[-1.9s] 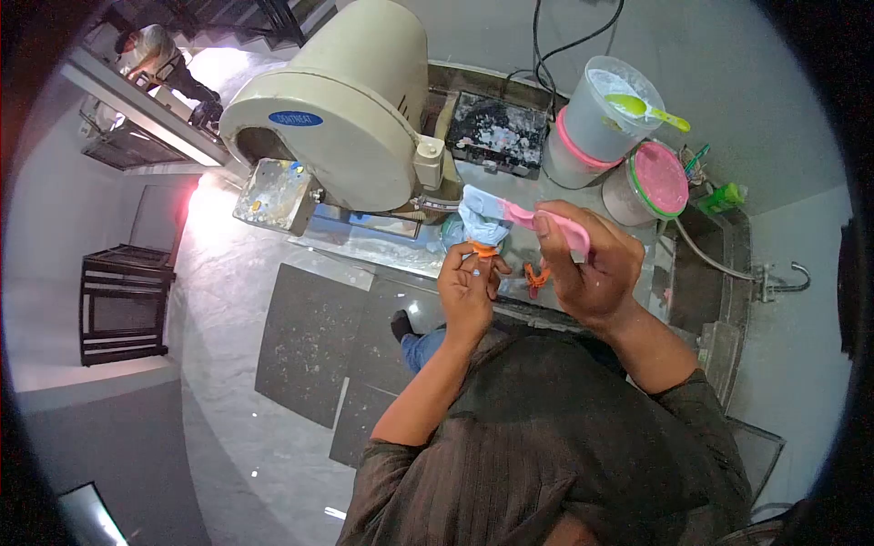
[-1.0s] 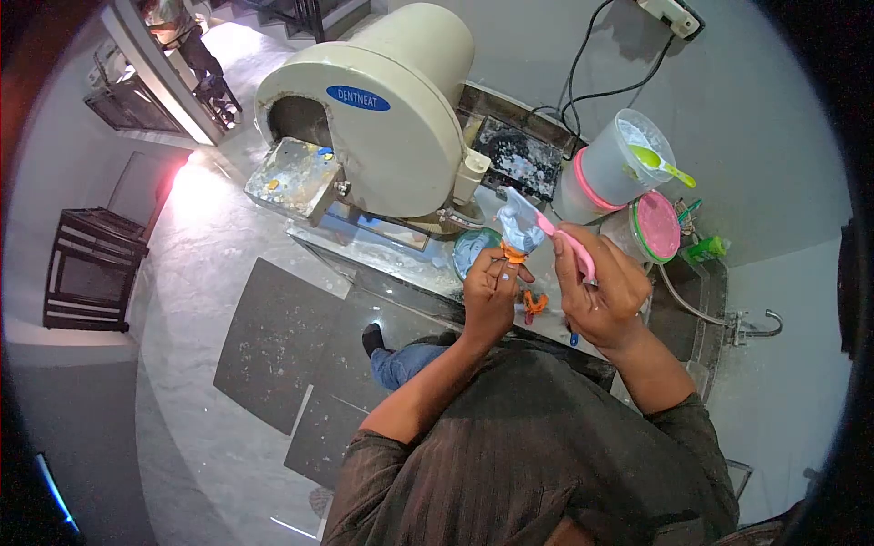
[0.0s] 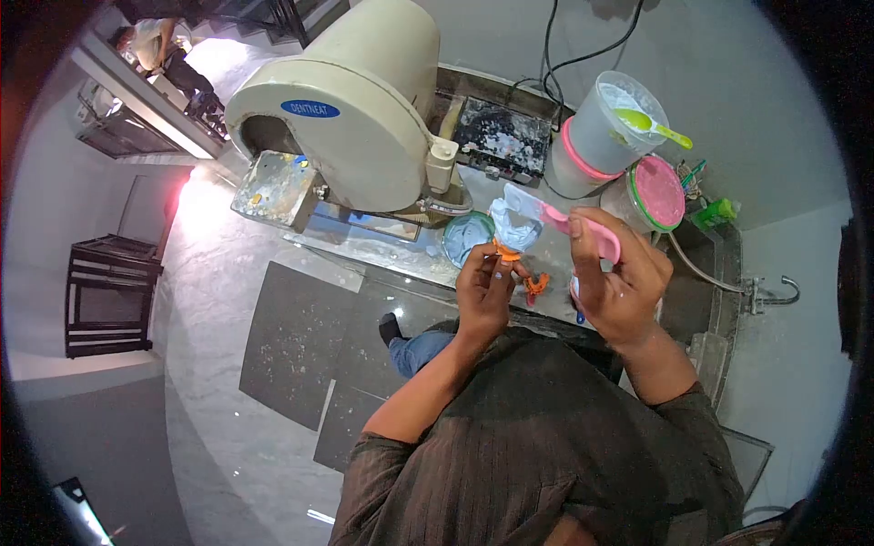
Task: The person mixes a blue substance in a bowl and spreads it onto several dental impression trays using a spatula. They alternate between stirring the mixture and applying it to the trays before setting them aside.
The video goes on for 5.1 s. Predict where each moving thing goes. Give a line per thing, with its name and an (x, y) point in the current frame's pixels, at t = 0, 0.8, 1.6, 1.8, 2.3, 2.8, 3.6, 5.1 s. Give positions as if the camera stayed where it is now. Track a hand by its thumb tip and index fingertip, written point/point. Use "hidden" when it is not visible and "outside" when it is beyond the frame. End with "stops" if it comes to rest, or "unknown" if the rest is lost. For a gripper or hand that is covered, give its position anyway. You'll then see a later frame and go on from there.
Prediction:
pink spatula: (557, 218) (521, 215) (506, 238) (505, 238) (507, 241) (515, 232) (506, 242) (541, 243)
orange dental impression tray: (512, 235) (473, 264) (414, 274) stops
orange dental impression tray: (535, 285) (535, 285) (535, 285) (535, 285) (535, 285) (535, 285) (535, 285) (514, 302)
left hand: (508, 259)/(509, 249) (464, 285)/(467, 273) (409, 286)/(412, 283) (410, 286)/(413, 282) (408, 284)/(414, 283) (404, 284)/(411, 283) (402, 311)/(405, 302) (499, 307)/(506, 314)
right hand: (577, 227)/(584, 213) (532, 199)/(535, 213) (516, 231)/(522, 240) (515, 233)/(520, 239) (519, 237)/(521, 241) (523, 229)/(523, 231) (526, 227)/(528, 240) (559, 235)/(556, 240)

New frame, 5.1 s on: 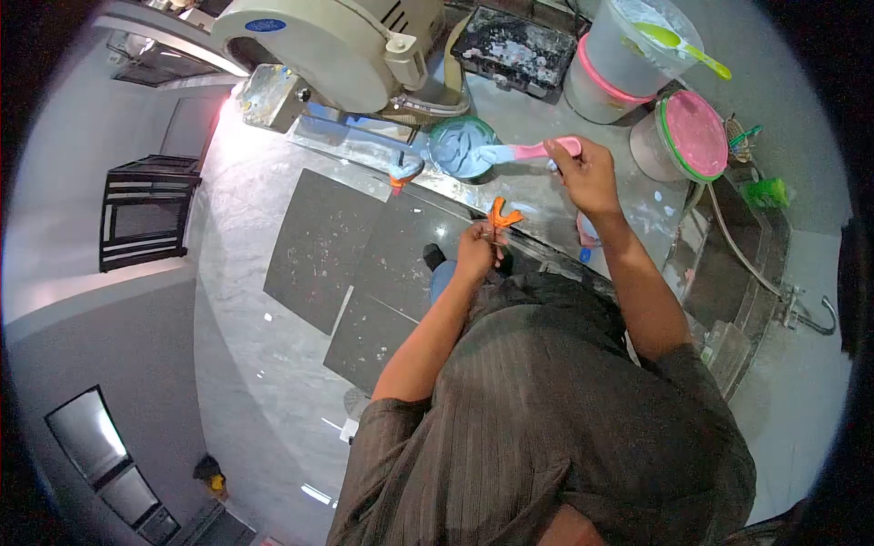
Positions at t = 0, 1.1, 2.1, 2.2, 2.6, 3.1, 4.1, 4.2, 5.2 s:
pink spatula: (527, 152) (516, 213) (546, 170) (542, 167) (526, 147) (479, 152) (524, 189) (511, 198) (526, 195)
right hand: (548, 144)/(548, 151) (530, 218)/(528, 211) (568, 156)/(567, 159) (566, 160)/(565, 165) (551, 141)/(548, 144) (492, 149)/(490, 149) (542, 178)/(544, 185) (527, 194)/(527, 189) (552, 205)/(549, 201)

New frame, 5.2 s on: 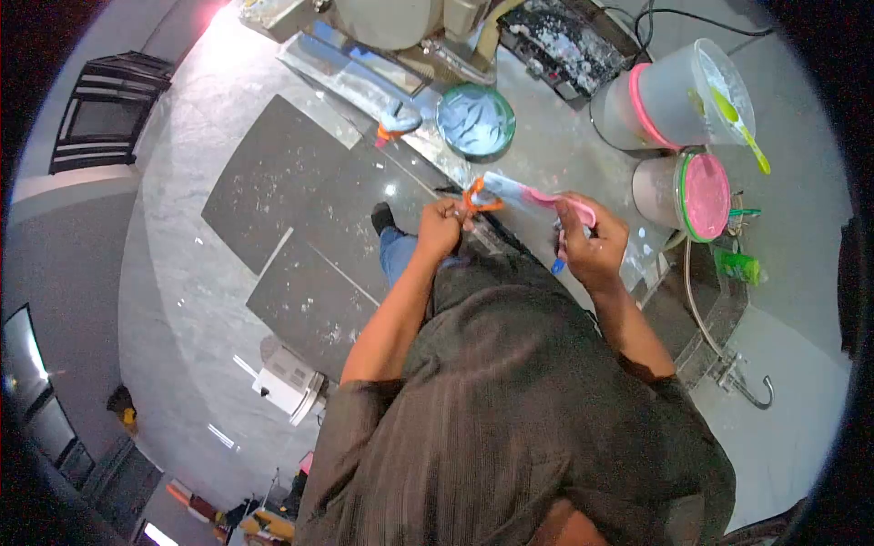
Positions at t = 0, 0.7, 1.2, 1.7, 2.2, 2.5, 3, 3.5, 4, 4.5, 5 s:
pink spatula: (538, 197) (505, 196) (576, 180) (582, 175) (591, 179) (592, 180) (587, 181) (577, 174) (576, 171) (526, 127) (498, 131)
left hand: (464, 212)/(472, 219) (465, 203)/(472, 215) (468, 203)/(476, 212) (476, 208)/(479, 221) (478, 214)/(484, 223) (478, 223)/(482, 226) (477, 214)/(481, 224) (472, 211)/(476, 221) (462, 214)/(467, 218) stops
right hand: (563, 217)/(560, 211) (520, 195)/(525, 193) (606, 179)/(600, 182) (616, 175)/(607, 177) (622, 182)/(613, 184) (622, 183)/(614, 183) (618, 188)/(610, 188) (606, 177)/(599, 180) (603, 179)/(596, 181) (545, 127)/(545, 122) (510, 125)/(511, 133)

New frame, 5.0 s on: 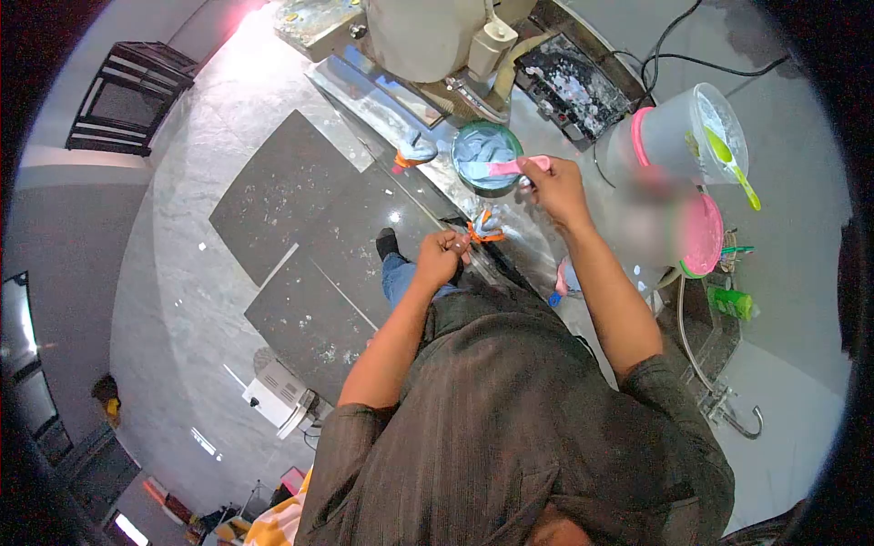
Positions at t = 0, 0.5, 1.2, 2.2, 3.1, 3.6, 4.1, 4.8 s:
pink spatula: (508, 168) (540, 216) (530, 242) (582, 226) (580, 219) stops
left hand: (468, 237)/(469, 249) (470, 231)/(472, 242) (479, 227)/(484, 240) (482, 234)/(487, 242) (479, 233)/(485, 243) (484, 236)/(488, 249) (481, 231)/(484, 241) (469, 233)/(471, 242)
right hand: (520, 163)/(520, 171) (571, 212)/(564, 214) (548, 252)/(547, 242) (606, 240)/(604, 235) (606, 226)/(603, 223) (609, 232)/(606, 227) (606, 224)/(603, 220) (601, 233)/(599, 227)

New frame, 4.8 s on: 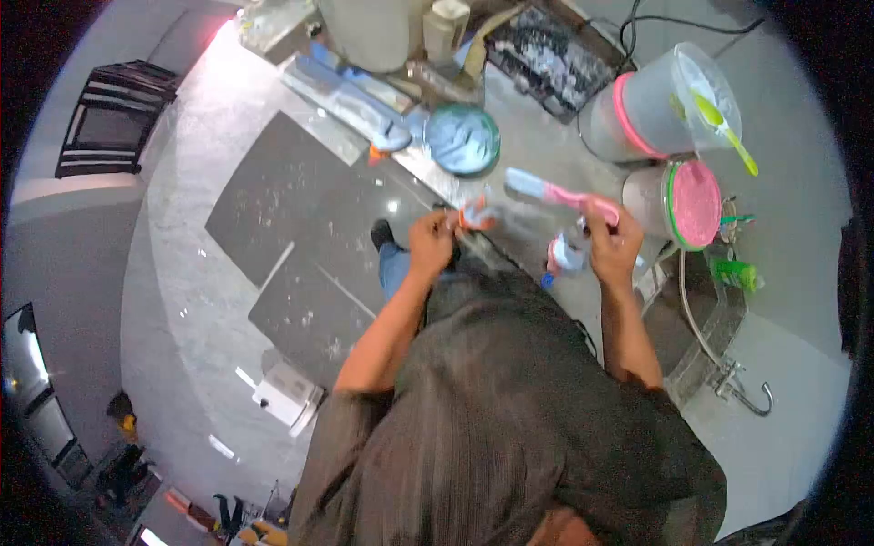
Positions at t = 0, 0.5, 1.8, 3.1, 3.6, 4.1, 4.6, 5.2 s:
pink spatula: (560, 195) (560, 193) (547, 201) (482, 142) (477, 196) (474, 204) (487, 194) (523, 157)
orange dental impression tray: (475, 217) (472, 214) (429, 200) (434, 191) (443, 196) (450, 197) (455, 199) (461, 204)
left hand: (451, 218)/(455, 228) (455, 218)/(459, 229) (424, 213)/(432, 215) (422, 206)/(430, 208) (436, 207)/(443, 209) (440, 208)/(446, 213) (442, 206)/(449, 216) (446, 210)/(451, 220)
right hand: (584, 208)/(583, 202) (585, 201)/(583, 198) (570, 202)/(568, 202) (510, 130)/(508, 141) (498, 196)/(497, 189) (491, 212)/(487, 203) (506, 205)/(502, 196) (547, 160)/(547, 157)

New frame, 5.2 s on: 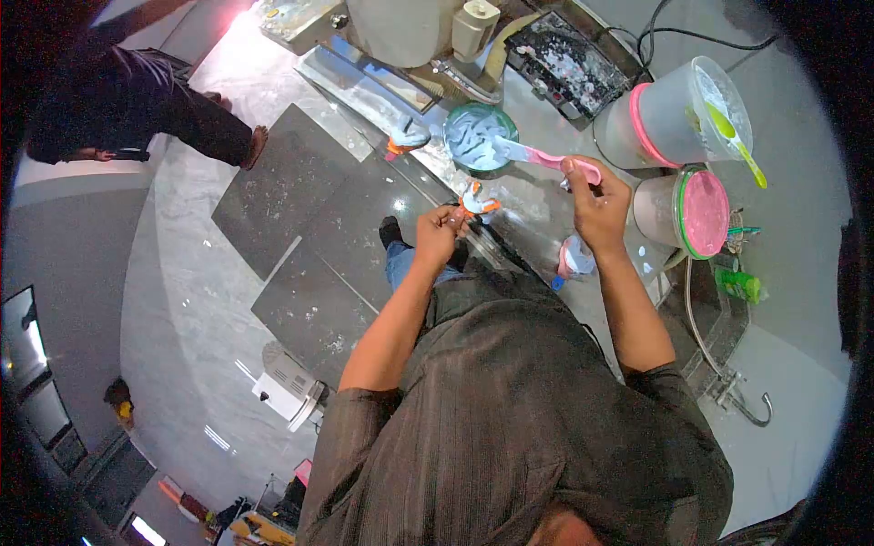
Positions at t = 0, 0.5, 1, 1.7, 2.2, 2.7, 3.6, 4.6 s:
pink spatula: (544, 160) (525, 139) (503, 144) (552, 149) (564, 180) (547, 192) (578, 228) (540, 242)
orange dental impression tray: (477, 203) (518, 231) (516, 230) (516, 230) (516, 230) (516, 230) (516, 230) (507, 237)
green mixing bowl: (481, 138) (481, 138) (481, 138) (499, 147) (535, 161) (554, 158) (521, 148) (521, 148)
left hand: (461, 209)/(466, 219) (504, 236)/(506, 248) (432, 171)/(424, 174) (491, 151)/(483, 125) (532, 170)/(517, 124) (558, 157)/(535, 130) (474, 210)/(462, 215) (491, 236)/(487, 252)
right hand: (567, 164)/(566, 161) (537, 140)/(541, 143) (504, 145)/(518, 158) (571, 155)/(560, 146) (571, 191)/(566, 171) (556, 201)/(546, 210) (593, 238)/(585, 245) (559, 250)/(552, 241)

